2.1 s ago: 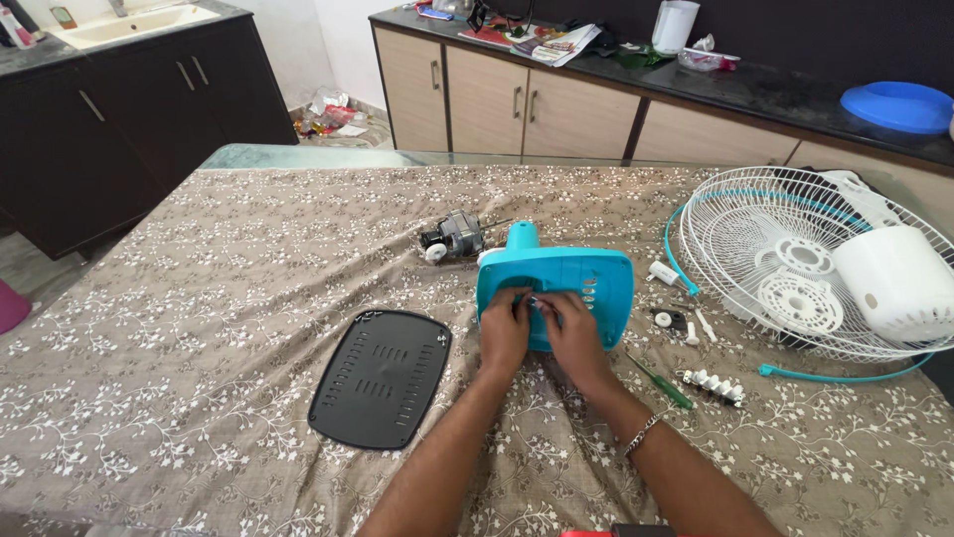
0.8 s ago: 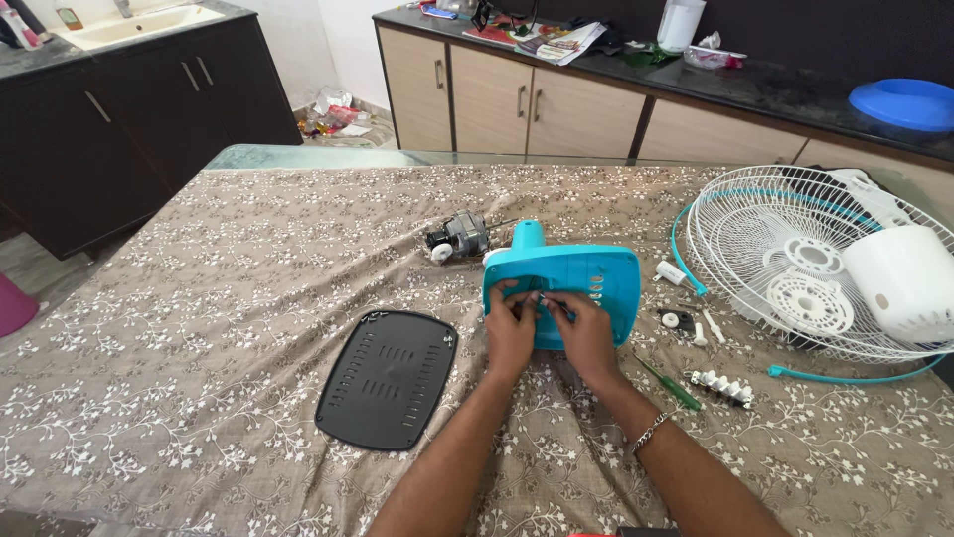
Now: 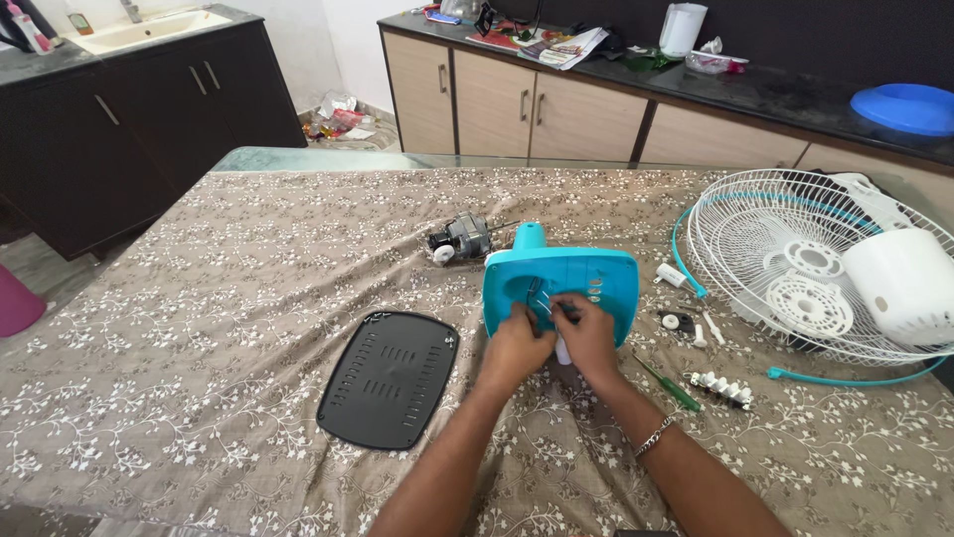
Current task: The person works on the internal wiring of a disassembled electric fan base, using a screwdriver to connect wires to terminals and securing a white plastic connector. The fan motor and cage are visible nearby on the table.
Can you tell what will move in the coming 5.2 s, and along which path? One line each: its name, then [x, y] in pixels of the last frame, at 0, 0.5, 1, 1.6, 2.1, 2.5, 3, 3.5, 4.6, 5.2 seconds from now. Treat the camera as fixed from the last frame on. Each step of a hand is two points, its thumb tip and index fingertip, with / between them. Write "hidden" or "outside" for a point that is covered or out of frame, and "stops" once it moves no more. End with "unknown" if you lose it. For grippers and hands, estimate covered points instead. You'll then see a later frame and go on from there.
white wired capacitor: [562, 351] [554, 348] [528, 327] [535, 329] [535, 329] [535, 329] [535, 329] [535, 329] [535, 329] [539, 318]
left hand: [549, 331]/[528, 319] [566, 346]/[547, 328] [538, 325]/[505, 308] [444, 354]/[445, 343] [442, 349]/[440, 344] [433, 327]/[427, 330] [512, 342]/[516, 335] [516, 350]/[504, 329] [472, 306]/[468, 302] [547, 322]/[525, 296]
right hand: [553, 306]/[552, 296] [563, 311]/[578, 295] [612, 349]/[609, 329] [542, 353]/[554, 346] [529, 363]/[542, 360] [533, 362]/[543, 360] [546, 338]/[533, 333] [547, 346]/[536, 341] [575, 325]/[565, 327] [583, 319]/[577, 312]

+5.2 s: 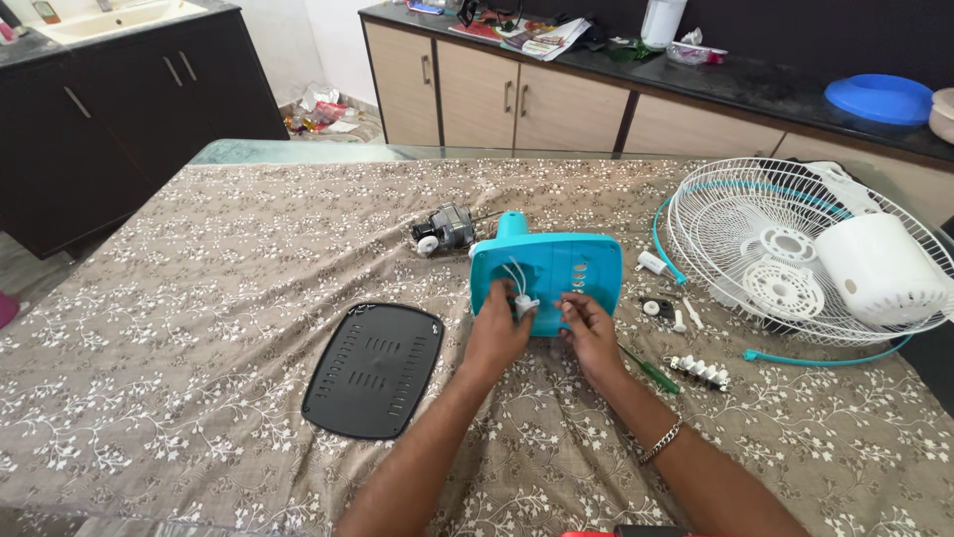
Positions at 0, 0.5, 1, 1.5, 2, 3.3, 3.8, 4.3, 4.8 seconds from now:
white wired capacitor: [525, 306] [530, 281] [522, 280] [520, 282] [538, 284] stops
left hand: [532, 309]/[511, 284] [538, 280]/[532, 267] [535, 285]/[519, 265] [530, 288]/[515, 269] [547, 290]/[540, 273] [535, 290]/[530, 276] stops
right hand: [567, 307]/[562, 300] [560, 310]/[557, 304] [552, 319]/[563, 309] [591, 279]/[618, 261] [606, 272]/[615, 272] [549, 286]/[544, 273] [546, 292]/[544, 283] [543, 290]/[541, 283] [539, 285]/[545, 282]

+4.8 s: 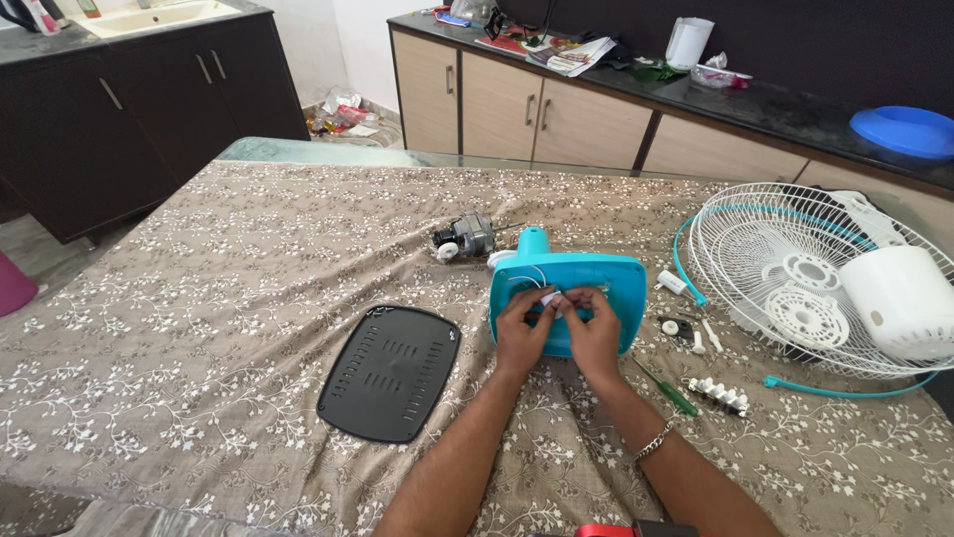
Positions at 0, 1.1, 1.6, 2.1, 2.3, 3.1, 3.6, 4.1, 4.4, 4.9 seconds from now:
green-handled screwdriver: [669, 391] [669, 391] [669, 391] [676, 375] [678, 368] [689, 339] [612, 301] [573, 331] [557, 340] [552, 337]
left hand: [553, 304]/[551, 285] [549, 306]/[550, 282] [544, 310]/[551, 283] [553, 309]/[533, 301] [558, 306]/[542, 290] [556, 308]/[549, 292] [565, 302]/[557, 290] stops
right hand: [559, 298]/[565, 295] [560, 305]/[560, 294] [558, 299]/[562, 294] [597, 329]/[605, 325] [645, 362]/[665, 353] [672, 344]/[679, 326] [601, 310]/[607, 294] [571, 333]/[566, 319] [554, 351]/[547, 340] [554, 344]/[540, 329]

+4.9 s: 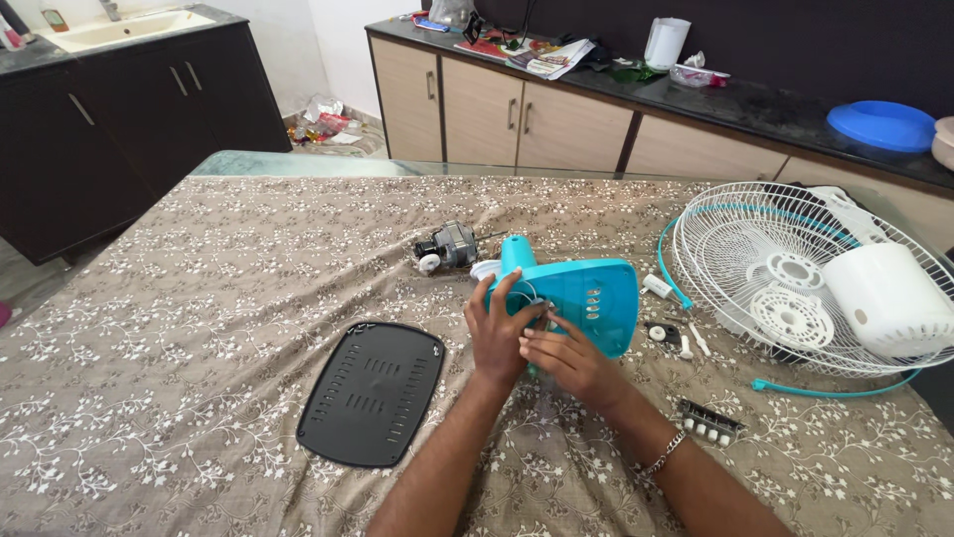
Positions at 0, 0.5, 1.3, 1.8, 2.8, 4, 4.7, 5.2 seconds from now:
green-handled screwdriver: [537, 358] [539, 360] [540, 358] [547, 349] [554, 347] [543, 338] [553, 335] [554, 338]
right hand: [540, 363]/[524, 349] [544, 365]/[534, 358] [539, 366]/[538, 362] [542, 368]/[534, 370] [544, 373]/[531, 369] [555, 365]/[540, 359] [561, 365]/[548, 358] [557, 363]/[547, 358]

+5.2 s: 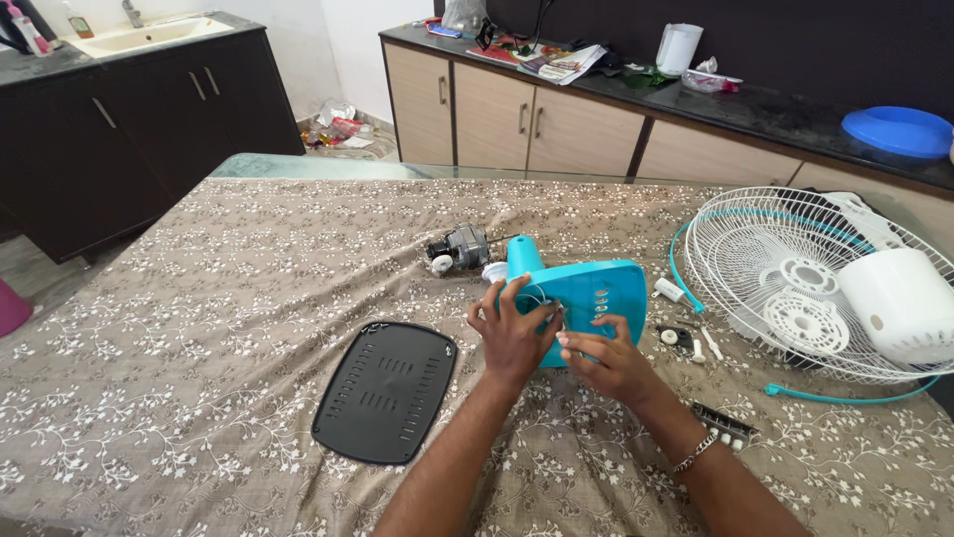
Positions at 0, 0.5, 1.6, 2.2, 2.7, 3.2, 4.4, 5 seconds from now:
turquoise fan base: [574, 307] [572, 308] [572, 307] [569, 304] [566, 301] [567, 301] [555, 312] [559, 311]
green-handled screwdriver: [565, 336] [570, 339] [582, 343] [564, 327] [566, 324] [566, 324] [645, 325] [648, 338]
left hand: [558, 317]/[549, 312] [559, 316]/[549, 310] [557, 316]/[549, 310] [555, 313]/[547, 307] [554, 310]/[547, 307] [554, 312]/[547, 306] [488, 328]/[478, 305] [443, 335]/[438, 323]
right hand: [568, 361]/[558, 356] [570, 362]/[562, 356] [574, 355]/[559, 357] [572, 359]/[558, 352] [575, 353]/[577, 354] [575, 347]/[574, 345] [639, 324]/[639, 316] [636, 338]/[640, 318]

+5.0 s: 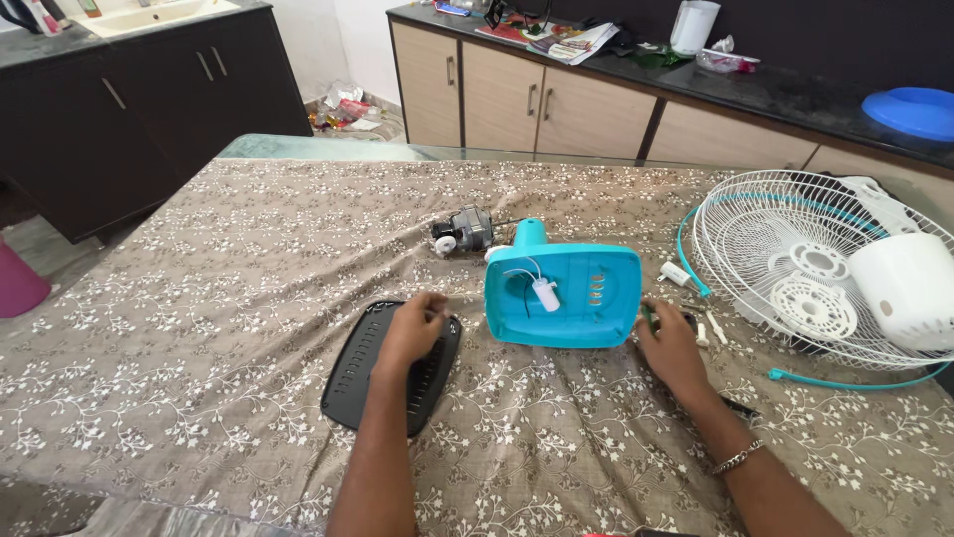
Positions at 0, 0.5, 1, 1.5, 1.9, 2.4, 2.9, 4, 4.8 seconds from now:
green-handled screwdriver: [650, 318] [638, 325] [639, 346] [639, 346] [639, 346] hidden hidden hidden hidden
black switch block with white buttons: [738, 407] [738, 407] [738, 407] [715, 407] [670, 370] [610, 306] [597, 301] [600, 297] [586, 301]
left hand: [447, 312]/[442, 300] [444, 278]/[436, 285] [476, 272]/[487, 276] [470, 275]/[487, 290] [496, 287]/[484, 286] [579, 288]/[568, 279] [591, 326]/[586, 297] [480, 276]/[493, 281] [441, 268]/[460, 274]
right hand: [638, 318]/[643, 298] [632, 326]/[634, 312] [691, 368]/[705, 368] [691, 407]/[696, 391] [667, 356]/[659, 338] [613, 307]/[620, 296] [602, 314]/[605, 291] [609, 306]/[625, 288] [604, 308]/[645, 288]

